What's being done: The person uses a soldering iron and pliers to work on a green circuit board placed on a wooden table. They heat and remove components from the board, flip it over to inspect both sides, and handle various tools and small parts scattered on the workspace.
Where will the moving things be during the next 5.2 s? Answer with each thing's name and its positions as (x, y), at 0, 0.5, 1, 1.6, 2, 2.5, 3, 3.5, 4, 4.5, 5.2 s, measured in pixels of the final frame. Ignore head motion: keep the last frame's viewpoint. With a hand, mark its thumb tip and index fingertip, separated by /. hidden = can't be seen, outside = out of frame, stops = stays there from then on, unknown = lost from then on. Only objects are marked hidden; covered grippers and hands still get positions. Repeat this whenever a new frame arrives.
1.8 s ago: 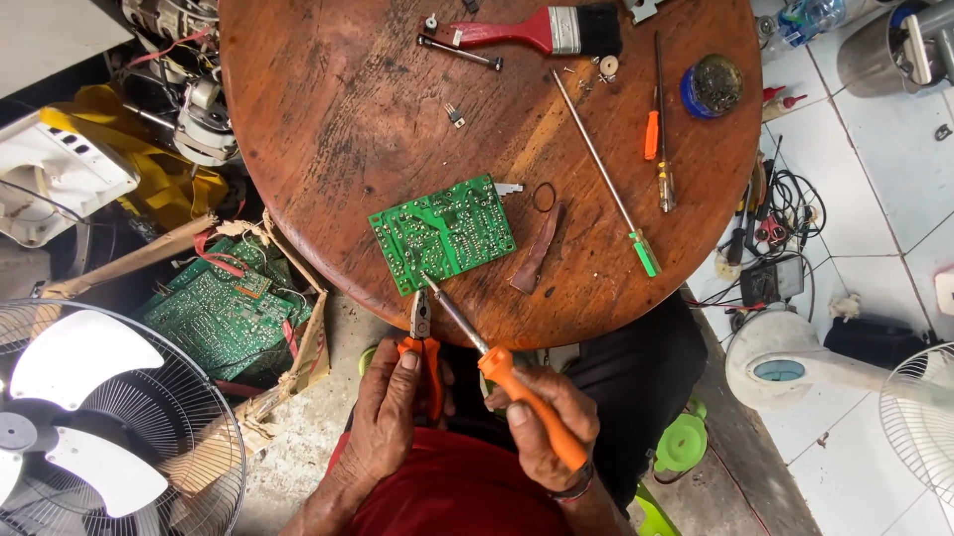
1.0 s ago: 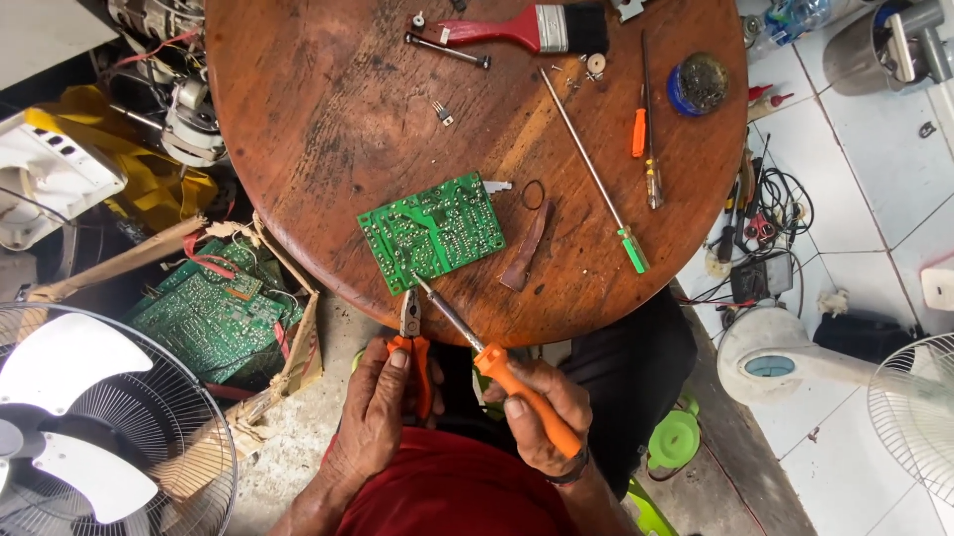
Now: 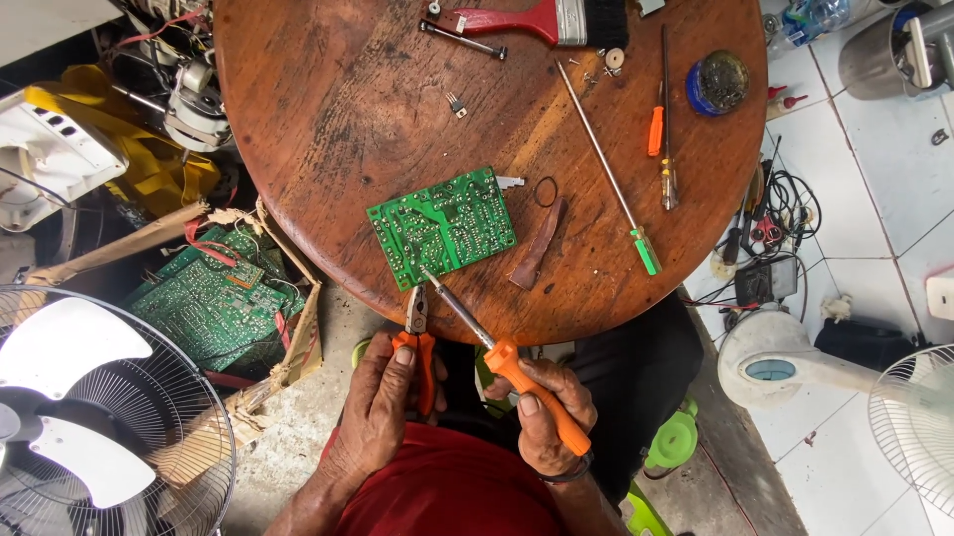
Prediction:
orange-handled soldering iron: (505, 362) (499, 356) (501, 360) (494, 372) (506, 378) (525, 382) (596, 346) (608, 320) (571, 169) (571, 185) outside
orange-handled needle-nose pliers: (414, 342) (412, 344) (414, 343) (415, 344) (400, 377) (389, 386) (389, 123) (397, 125) (378, 144) (370, 156) (345, 117)
small transistor with metal tab: hidden hidden hidden hidden (399, 298) (392, 300) (453, 50) (465, 90) (449, 103) (441, 114) (391, 66)
left hand: (406, 346)/(429, 365) (404, 347)/(427, 365) (407, 347)/(431, 368) (405, 346)/(432, 374) (384, 382)/(412, 393) (383, 398)/(400, 413) (391, 145)/(370, 139) (402, 149)/(369, 127) (378, 165)/(350, 150) (382, 180)/(342, 164) (361, 136)/(342, 113)
right hand: (524, 401)/(523, 366) (518, 391)/(514, 362) (516, 399)/(518, 366) (502, 414)/(511, 385) (516, 421)/(525, 391) (527, 425)/(538, 393) (578, 391)/(590, 366) (570, 373)/(597, 346) (607, 213)/(562, 193) (613, 233)/(572, 193) (753, 83)/(775, 69)

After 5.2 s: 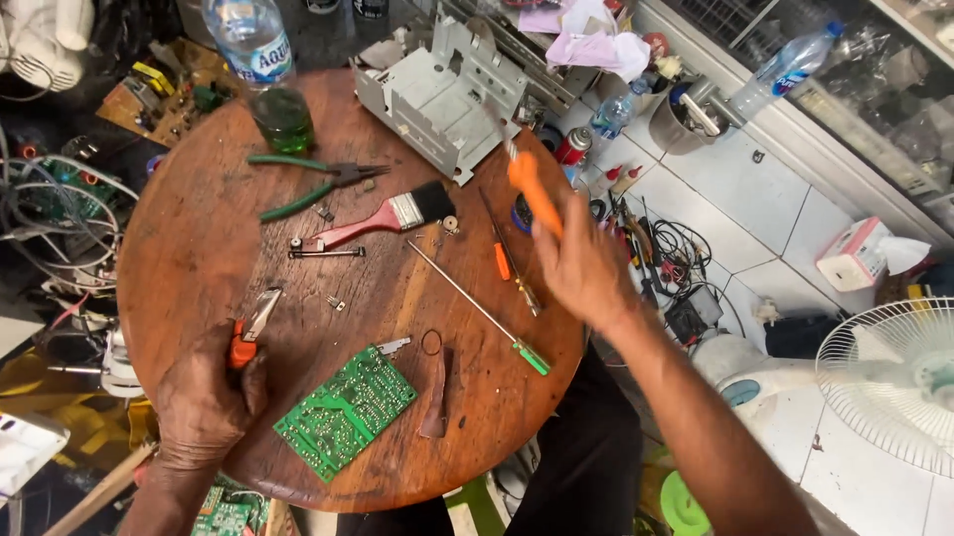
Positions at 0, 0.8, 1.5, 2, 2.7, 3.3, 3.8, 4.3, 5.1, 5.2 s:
green circuit board with yellow component side: (346, 412) (346, 412) (346, 412) (346, 412) (346, 412) (346, 412) (346, 412) (355, 398) (307, 332) (307, 332)
orange-handled soldering iron: (523, 170) (443, 75) (456, 98) stops
orange-handled needle-nose pliers: (244, 344) (237, 362) (239, 338) (379, 453) (469, 427) (457, 437) (480, 406) (475, 382) (466, 405) (461, 409)
small transistor with metal tab: (274, 290) (267, 339) (257, 279) (366, 357) (425, 360) (387, 411) (417, 354) (459, 346) (423, 373) (410, 374)
left hand: (260, 355)/(242, 340) (249, 360)/(234, 345) (244, 358)/(221, 316) (385, 493)/(364, 443) (395, 429)/(387, 389) (398, 431)/(407, 404) (221, 495)/(294, 511) (359, 451)/(312, 392) (399, 409)/(383, 359) (408, 408)/(388, 356)
right hand: (537, 221)/(552, 203) (454, 110)/(466, 89) (524, 163)/(532, 147) (380, 527)/(388, 416) (445, 444)/(460, 381) (461, 457)/(456, 398) (477, 420)/(480, 397) (456, 393)/(462, 354) (447, 405)/(455, 374) (446, 416)/(450, 379)

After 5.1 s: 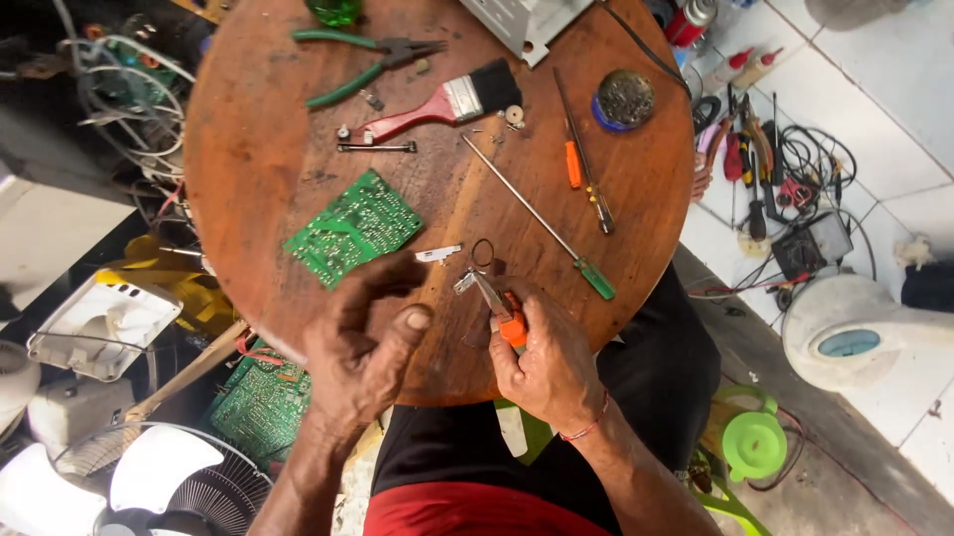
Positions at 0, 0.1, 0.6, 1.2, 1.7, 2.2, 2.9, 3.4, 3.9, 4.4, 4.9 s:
orange-handled needle-nose pliers: (508, 320) (502, 324) (489, 344) (502, 330) (508, 335) (505, 348) (509, 349) (518, 351) (524, 364) (529, 367) (520, 380)
small transistor with metal tab: (464, 283) (450, 283) (415, 295) (410, 298) (422, 304) (417, 306) (426, 305) (429, 314) (431, 323) (421, 329) (437, 339)
left hand: (429, 318)/(416, 264) (436, 319)/(420, 262) (422, 310)/(427, 285) (401, 320)/(425, 298) (416, 327)/(432, 314) (412, 323)/(431, 318) (420, 324)/(450, 322) (426, 342)/(414, 314) (429, 334)/(413, 322) (412, 349)/(423, 341) (423, 360)/(444, 366)
right hand: (488, 318)/(499, 287) (486, 329)/(492, 292) (485, 365)/(477, 314) (510, 349)/(513, 272) (517, 354)/(518, 281) (503, 367)/(495, 302) (507, 366)/(495, 304) (501, 371)/(514, 308) (505, 380)/(526, 306) (510, 382)/(526, 307) (502, 394)/(510, 316)

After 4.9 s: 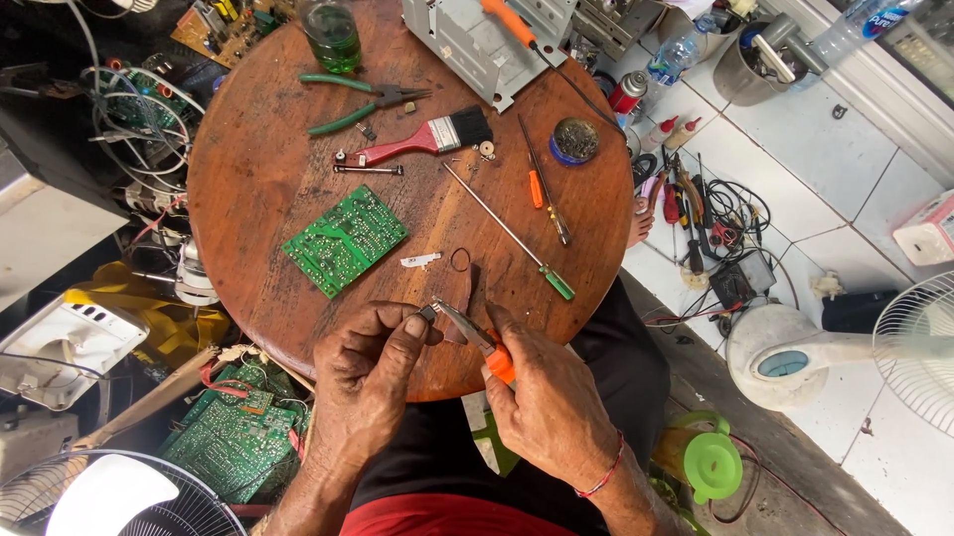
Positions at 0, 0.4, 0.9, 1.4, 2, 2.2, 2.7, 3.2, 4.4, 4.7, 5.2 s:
green circuit board with yellow component side: (344, 241) (344, 241) (344, 241) (344, 241) (351, 236) (350, 238) (367, 251) (406, 262) (363, 245) (369, 234) (385, 243)
orange-handled needle-nose pliers: (498, 359) (497, 363) (497, 365) (519, 419) (504, 456) (491, 473) (489, 495) stops
small transistor with metal tab: (428, 313) (429, 312) (430, 313) (381, 179) (386, 167) (386, 167) hidden hidden hidden hidden hidden
left hand: (419, 319)/(435, 329) (416, 319)/(431, 332) (417, 320)/(427, 339) (370, 176)/(371, 187) (367, 304)/(304, 222) (355, 286)/(304, 221) (288, 285)/(387, 268) (312, 288)/(424, 270) (259, 275)/(441, 276) (267, 270)/(438, 259) (309, 293)/(387, 244)
right hand: (482, 371)/(489, 303) (482, 371)/(486, 314) (481, 377)/(489, 315) (503, 428)/(500, 376) (489, 460)/(489, 409) (478, 483)/(479, 430) (477, 509)/(471, 449) (481, 522)/(473, 463) stops

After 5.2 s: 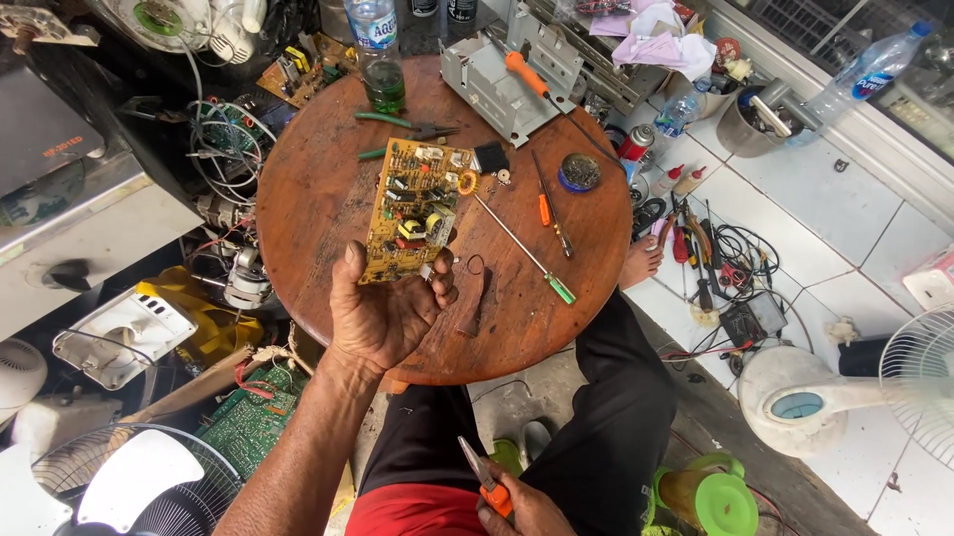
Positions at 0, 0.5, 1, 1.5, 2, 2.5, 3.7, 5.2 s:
green circuit board with yellow component side: (416, 210) (407, 211) (417, 222) (422, 205) (414, 208) (408, 210) (398, 199) (413, 223)
left hand: (356, 250)/(416, 226) (339, 241)/(434, 232) (340, 239)/(436, 244) (352, 240)/(430, 237) (356, 227)/(427, 227) (349, 225)/(451, 233) (326, 231)/(416, 223) (330, 249)/(449, 259)

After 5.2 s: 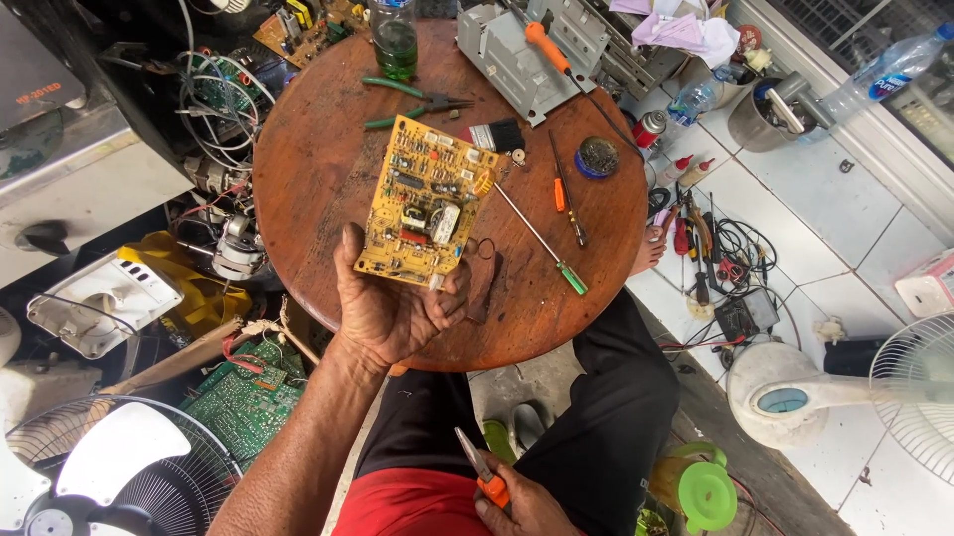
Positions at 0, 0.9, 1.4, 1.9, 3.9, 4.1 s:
green circuit board with yellow component side: (425, 204) (325, 164) (358, 198) (302, 145) (332, 143) (332, 143)
orange-handled needle-nose pliers: (492, 484) (480, 488) (482, 487) (489, 475) (512, 469) (512, 470)
small brown circuit board: hidden hidden hidden hidden (252, 360) (224, 349)
left hand: (345, 231)/(470, 248) (336, 216)/(272, 160) (368, 265)/(293, 181) (313, 178)/(265, 127) (258, 365)/(260, 369) (201, 366)/(246, 332)
right hand: (474, 498)/(478, 450) (462, 501)/(464, 452) (465, 501)/(462, 453) (469, 484)/(472, 443) (495, 478)/(498, 444) (493, 479)/(495, 442)

